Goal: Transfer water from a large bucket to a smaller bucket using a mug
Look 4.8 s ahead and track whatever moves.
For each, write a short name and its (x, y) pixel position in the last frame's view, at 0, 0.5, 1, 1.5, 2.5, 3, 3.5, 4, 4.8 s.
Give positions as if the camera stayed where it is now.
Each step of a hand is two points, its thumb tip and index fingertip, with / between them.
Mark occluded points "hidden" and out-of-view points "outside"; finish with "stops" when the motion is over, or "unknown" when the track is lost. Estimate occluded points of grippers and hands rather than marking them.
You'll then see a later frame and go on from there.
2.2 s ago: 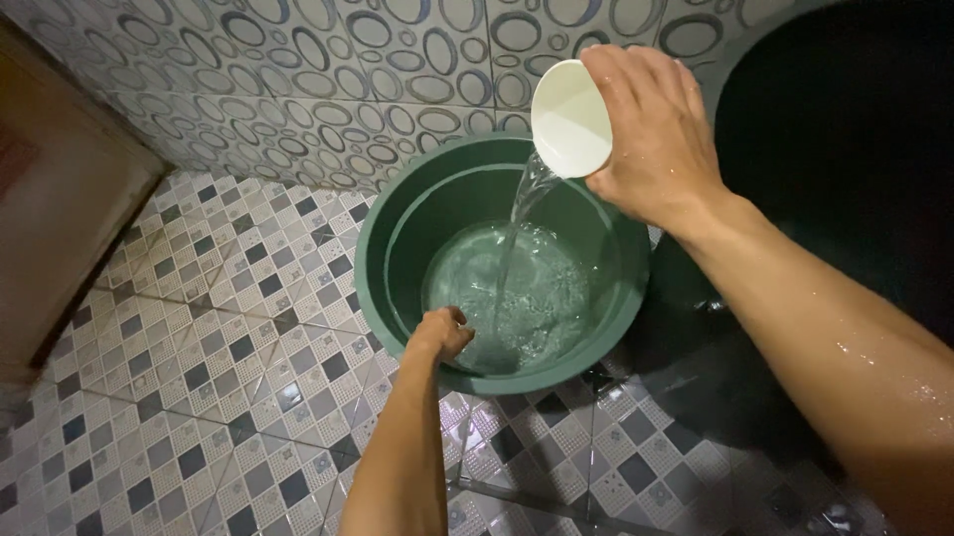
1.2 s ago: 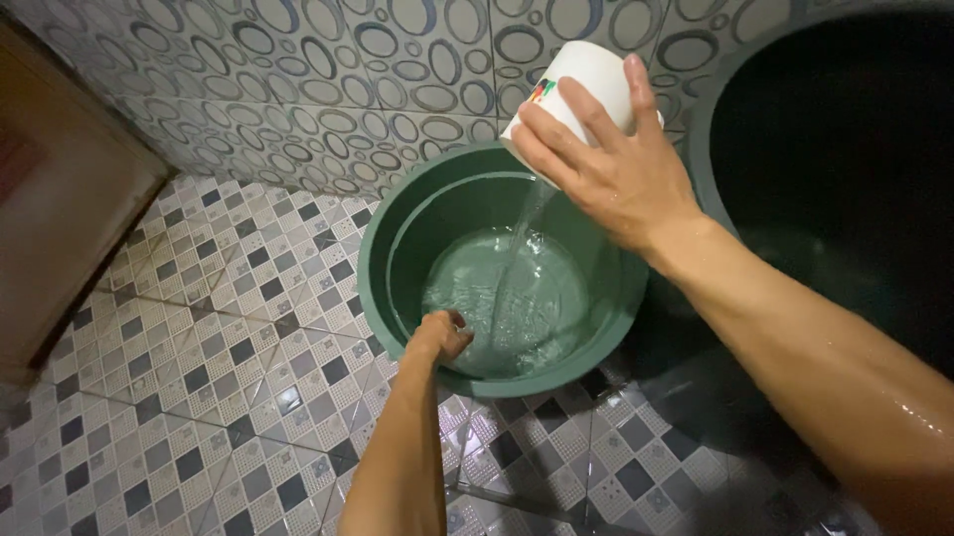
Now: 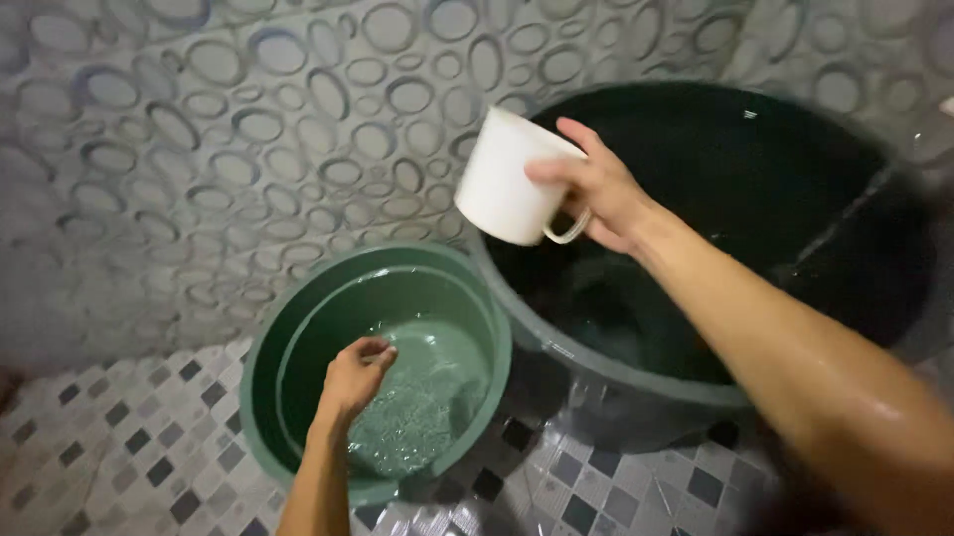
white plastic mug: (519, 179) (772, 221) (804, 205) (809, 214) (760, 190) (707, 230) (635, 237) (626, 245) (589, 167)
left hand: (396, 354)/(389, 348) (411, 246)/(396, 227) (839, 243)/(755, 143) (856, 233)/(784, 157) (804, 216)/(737, 145) (707, 280)/(680, 188) (630, 285)/(595, 211) (617, 264)/(589, 225) (472, 223)/(472, 217)
right hand: (529, 171)/(558, 120) (782, 260)/(811, 153) (791, 256)/(830, 152) (798, 267)/(841, 149) (775, 252)/(792, 212) (743, 263)/(745, 251) (672, 261)/(671, 262) (656, 276)/(662, 277) (629, 160)/(648, 174)

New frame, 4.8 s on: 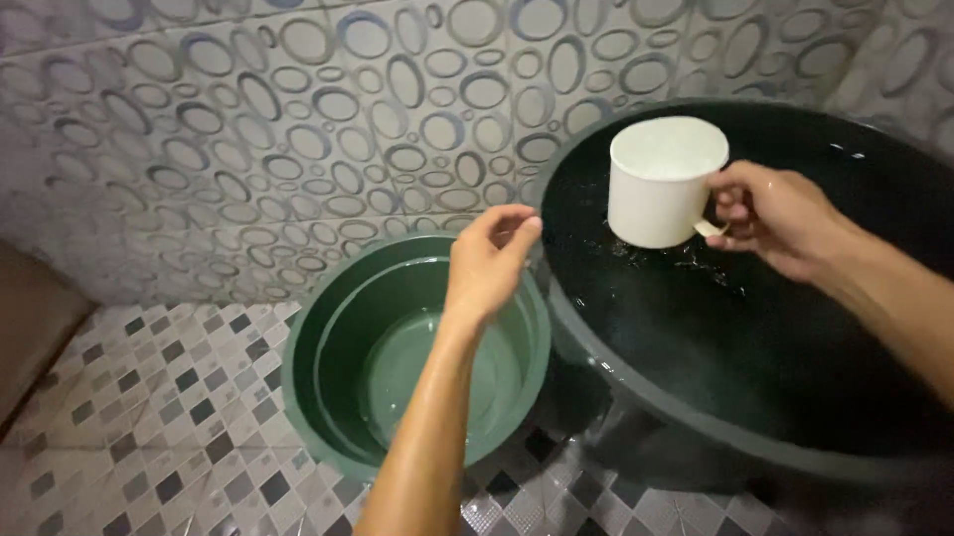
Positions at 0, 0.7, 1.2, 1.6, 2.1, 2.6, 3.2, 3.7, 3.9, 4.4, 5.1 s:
white plastic mug: (665, 182) (421, 229) (418, 236) (418, 243) (419, 247) (421, 243) (425, 246) stops
left hand: (535, 223)/(535, 217) (413, 319)/(414, 316) (414, 368)/(413, 371) (407, 393)/(405, 395) (404, 395)/(407, 398) (406, 394)/(403, 396) (406, 400)/(403, 400) stops
right hand: (711, 180)/(730, 197) (460, 225)/(464, 240) (459, 232)/(457, 245) (458, 238)/(458, 251) (449, 240)/(454, 261) (448, 237)/(458, 258) (446, 238)/(457, 252) (446, 240)/(454, 245) (448, 245)/(457, 245) stops

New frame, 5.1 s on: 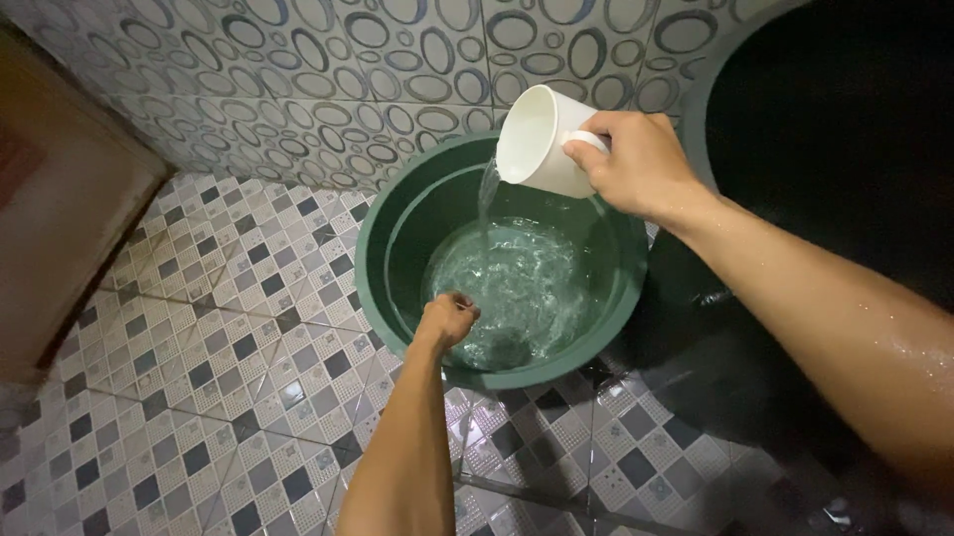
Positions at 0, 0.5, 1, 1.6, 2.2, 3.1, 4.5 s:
white plastic mug: (553, 141) (556, 140) (557, 138) (559, 129) (557, 110) (522, 110) (910, 130)
left hand: (475, 312)/(472, 311) (477, 314)/(473, 311) (475, 314)/(471, 313) (475, 314)/(471, 312) (474, 317)/(471, 315) (477, 321)/(472, 319) (885, 186)/(892, 127)
right hand: (571, 144)/(577, 141) (574, 145)/(580, 138) (572, 148)/(577, 138) (574, 152)/(578, 138) (574, 150)/(575, 135) (574, 173)/(572, 168) (940, 203)/(947, 195)

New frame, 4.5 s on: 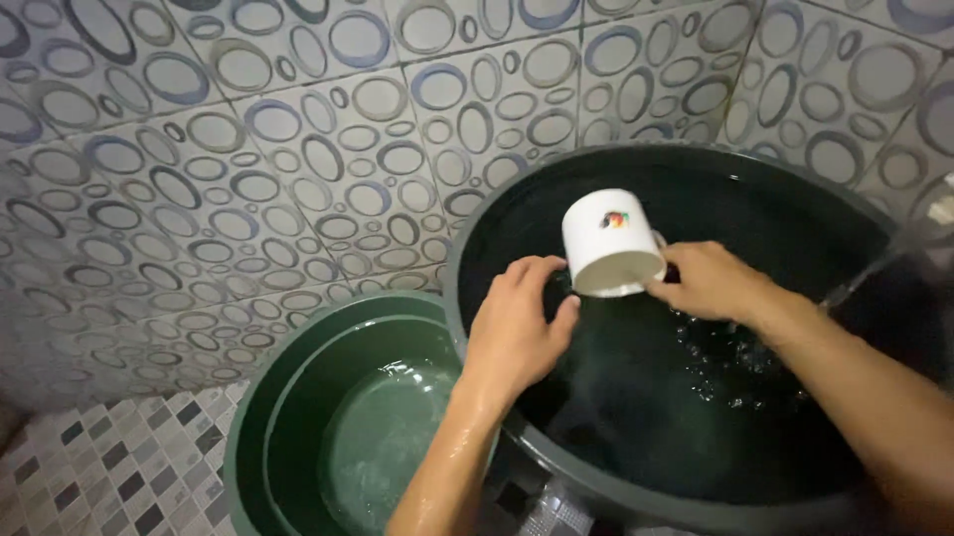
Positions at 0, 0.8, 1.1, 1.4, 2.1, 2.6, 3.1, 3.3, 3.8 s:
white plastic mug: (613, 243) (612, 282) (617, 298) (625, 299) (579, 240) (365, 268) (326, 325) (323, 327) (330, 323)
left hand: (572, 305)/(563, 263) (573, 295)/(566, 278) (571, 293)/(562, 296) (582, 293)/(565, 298) (537, 233)/(536, 228) (316, 279)/(304, 253) (279, 342)/(269, 321) (277, 348)/(271, 324) (310, 383)/(314, 373)
right hand: (649, 288)/(657, 279) (653, 311)/(659, 314) (644, 300)/(660, 317) (641, 268)/(656, 291) (626, 202)/(639, 236) (414, 236)/(433, 254) (373, 312)/(381, 327) stops

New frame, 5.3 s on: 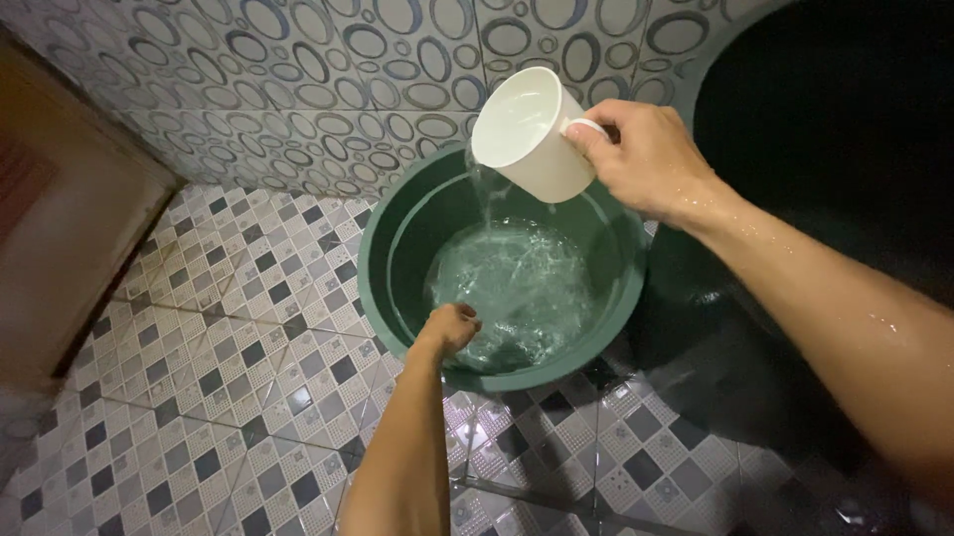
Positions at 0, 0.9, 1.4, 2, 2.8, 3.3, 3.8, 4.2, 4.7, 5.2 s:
white plastic mug: (535, 134) (540, 135) (542, 131) (547, 129) (554, 126) (557, 123) (561, 119) (571, 108) (584, 92) (583, 80)
right hand: (575, 131)/(578, 136) (573, 131)/(580, 136) (572, 129)/(578, 139) (572, 134)/(576, 133) (577, 134)/(583, 132) (579, 134)/(588, 130) (578, 131)/(590, 128) (581, 130)/(592, 120) (591, 124)/(605, 108) (596, 127)/(605, 108)

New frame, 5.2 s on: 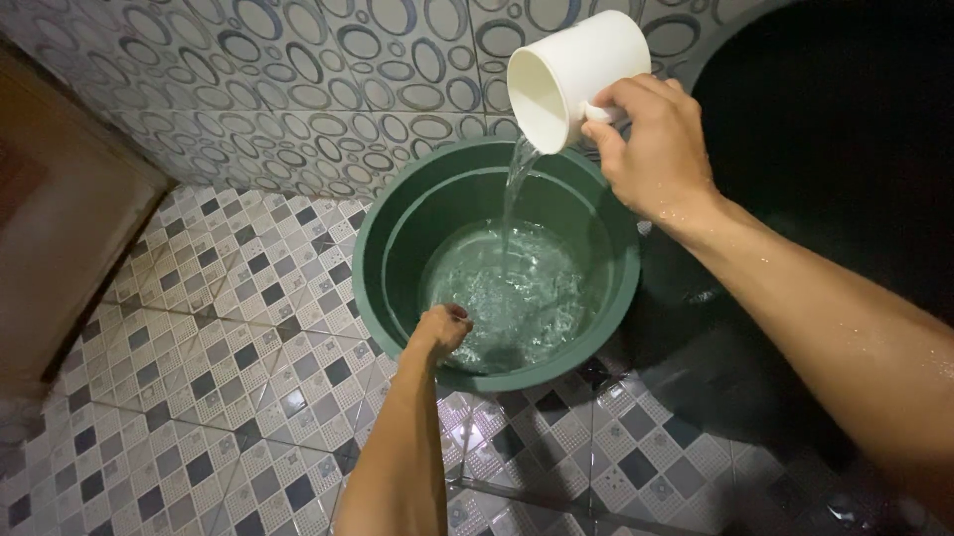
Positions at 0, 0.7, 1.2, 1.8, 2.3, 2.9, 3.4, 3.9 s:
white plastic mug: (578, 80) (528, 70) (547, 82) outside (932, 138) outside (923, 168) (905, 201)
left hand: (466, 324)/(467, 320) (465, 325)/(467, 323) (472, 315)/(469, 311) (573, 165)/(571, 146) (903, 190)/(925, 83) (895, 158)/(947, 85) (863, 193)/(884, 139) (873, 194)/(862, 157)
right hand: (591, 127)/(600, 108) (608, 150)/(583, 134) (597, 97)/(617, 95) outside (927, 205)/(940, 162) outside (949, 223)/outside outside/(942, 223)

